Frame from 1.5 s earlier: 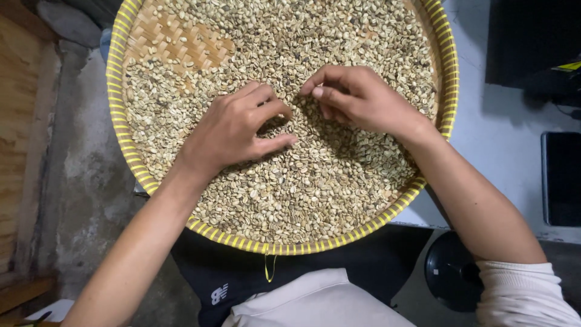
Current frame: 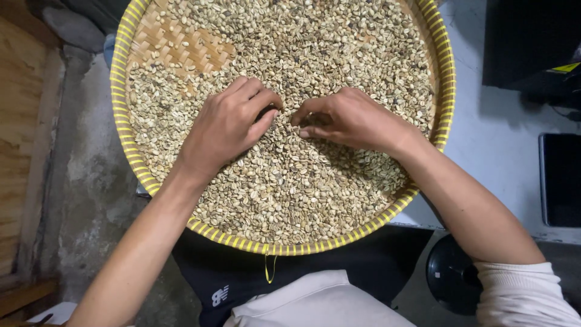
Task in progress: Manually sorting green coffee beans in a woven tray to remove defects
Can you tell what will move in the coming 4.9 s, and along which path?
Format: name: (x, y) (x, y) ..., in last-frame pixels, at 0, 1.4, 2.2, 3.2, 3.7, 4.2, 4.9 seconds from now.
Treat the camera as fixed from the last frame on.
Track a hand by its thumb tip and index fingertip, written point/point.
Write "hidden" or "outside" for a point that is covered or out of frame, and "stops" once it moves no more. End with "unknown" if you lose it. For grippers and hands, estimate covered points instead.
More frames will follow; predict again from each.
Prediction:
left hand: (275, 112)/(276, 107) (272, 112)/(280, 100) (279, 117)/(277, 111) (275, 119)/(274, 112) (277, 114)/(272, 111) (281, 108)/(274, 106) (245, 92)/(266, 87)
right hand: (304, 136)/(297, 127) (321, 109)/(305, 98) (322, 105)/(309, 99) (318, 118)/(308, 112) (312, 121)/(307, 116) (287, 106)/(292, 115) (315, 41)/(319, 63)

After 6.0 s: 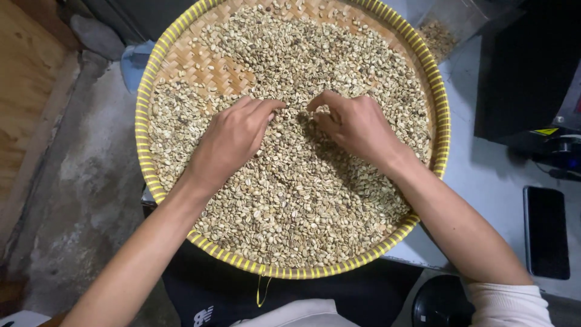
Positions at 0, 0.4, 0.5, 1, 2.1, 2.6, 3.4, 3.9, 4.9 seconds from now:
pale green coffee bean: hidden hidden hidden hidden hidden hidden (319, 165) (314, 147) hidden
left hand: (270, 118)/(281, 110) (287, 142)/(281, 124) (283, 134)/(278, 124) (272, 126)/(276, 119) (289, 140)/(291, 126) (303, 164)/(293, 133) (286, 134)/(287, 126) (308, 170)/(296, 141) (275, 122)/(284, 113)
right hand: (317, 124)/(308, 114) (322, 117)/(318, 107) (325, 115)/(322, 108) (323, 129)/(318, 125) (324, 122)/(317, 116) (313, 156)/(312, 134) (319, 176)/(312, 170) (322, 141)/(318, 146) (320, 131)/(316, 130)

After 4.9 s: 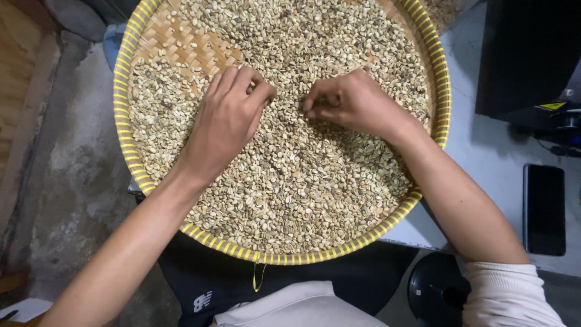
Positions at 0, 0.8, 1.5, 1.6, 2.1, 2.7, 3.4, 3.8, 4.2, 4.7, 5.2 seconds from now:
left hand: (263, 103)/(271, 92) (272, 116)/(271, 108) (266, 123)/(261, 104) (265, 120)/(260, 105) (257, 147)/(251, 135) (264, 150)/(268, 144) (277, 131)/(277, 120) (286, 137)/(293, 119) (269, 134)/(260, 105) (258, 111)/(254, 98) (252, 108)/(250, 96)
right hand: (312, 111)/(307, 110) (309, 118)/(297, 114) (300, 124)/(291, 122) (291, 143)/(282, 138) (291, 145)/(280, 138) (293, 140)/(284, 132) (284, 138)/(286, 128) (287, 133)/(299, 133) (325, 84)/(328, 107) (291, 132)/(285, 127) (305, 107)/(290, 102)

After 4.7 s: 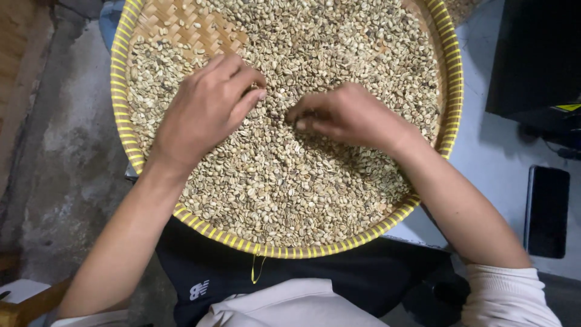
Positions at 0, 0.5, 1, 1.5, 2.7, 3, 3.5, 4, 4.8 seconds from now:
left hand: (265, 98)/(262, 85) (258, 95)/(257, 82) (260, 94)/(261, 80) (266, 103)/(272, 90) (275, 114)/(274, 105) (271, 111)/(269, 104) (271, 112)/(269, 105) (269, 103)/(271, 93) (257, 93)/(265, 89)
right hand: (299, 123)/(293, 117) (315, 97)/(298, 91) (319, 96)/(315, 92) (330, 84)/(314, 83) (298, 122)/(290, 116) (303, 124)/(290, 114) (298, 129)/(288, 122) (335, 68)/(336, 83) (323, 92)/(312, 89)

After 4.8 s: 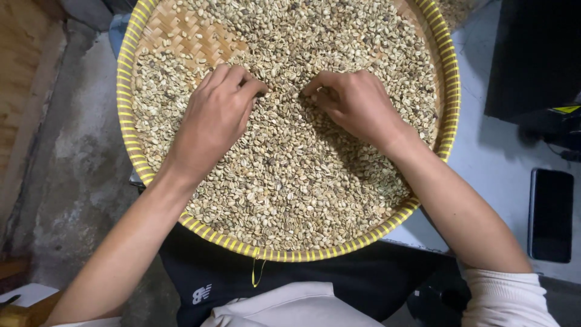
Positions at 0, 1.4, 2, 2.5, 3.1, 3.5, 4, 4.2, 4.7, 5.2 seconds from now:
pale green coffee bean: hidden hidden (302, 118) (321, 95) hidden hidden hidden hidden hidden hidden
left hand: (253, 100)/(262, 96) (285, 127)/(289, 112) (277, 115)/(278, 103) (273, 115)/(277, 103) (279, 121)/(281, 106) (260, 102)/(277, 82) (280, 112)/(277, 95) (278, 120)/(278, 103) (264, 110)/(274, 99) (284, 126)/(287, 113)
right hand: (318, 98)/(307, 95) (318, 95)/(315, 93) (309, 124)/(304, 124) (333, 91)/(328, 106) (348, 57)/(329, 59) (316, 112)/(298, 110) (307, 118)/(308, 106) (313, 107)/(312, 96) (318, 106)/(312, 101) (314, 131)/(314, 124)

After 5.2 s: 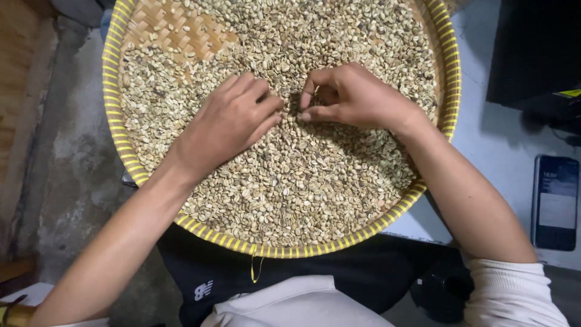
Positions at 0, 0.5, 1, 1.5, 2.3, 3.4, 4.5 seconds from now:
left hand: (276, 120)/(278, 106) (298, 147)/(299, 117) (271, 111)/(278, 97) (272, 113)/(277, 100) (277, 116)/(279, 103) (241, 89)/(255, 79) (251, 91)/(260, 78)
right hand: (307, 124)/(307, 117) (310, 107)/(307, 91) (330, 139)/(322, 137) (331, 151)/(322, 143) (326, 129)/(325, 131) (324, 89)/(323, 89) (309, 105)/(288, 102)

